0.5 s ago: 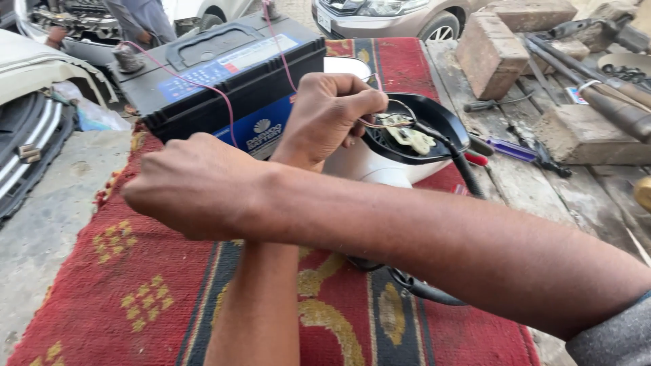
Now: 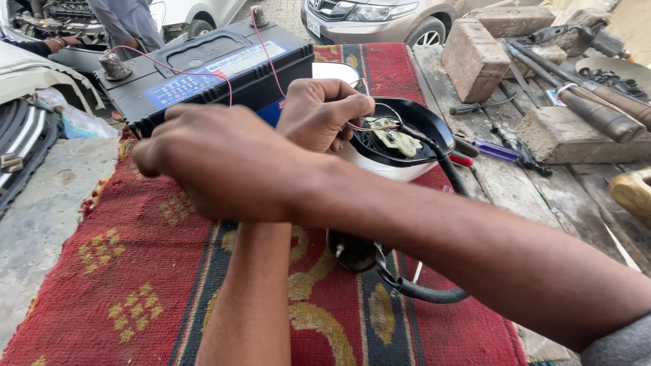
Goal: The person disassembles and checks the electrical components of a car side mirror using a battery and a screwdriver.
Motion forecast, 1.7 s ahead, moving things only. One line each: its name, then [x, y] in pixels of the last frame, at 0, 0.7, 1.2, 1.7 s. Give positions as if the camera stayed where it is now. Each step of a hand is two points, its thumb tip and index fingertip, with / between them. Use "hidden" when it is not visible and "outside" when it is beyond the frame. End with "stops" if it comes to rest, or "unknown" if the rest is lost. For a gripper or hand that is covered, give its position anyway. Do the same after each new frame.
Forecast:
pink test wire: [228, 83] [256, 74] [248, 76] [238, 76]
left hand: [373, 102]/[366, 114] [367, 104]/[360, 114] [376, 89]/[359, 113] [373, 87]/[355, 111]
right hand: [196, 173]/[180, 183] [339, 91]/[341, 88] [361, 109]/[359, 109] [351, 120]/[363, 105]

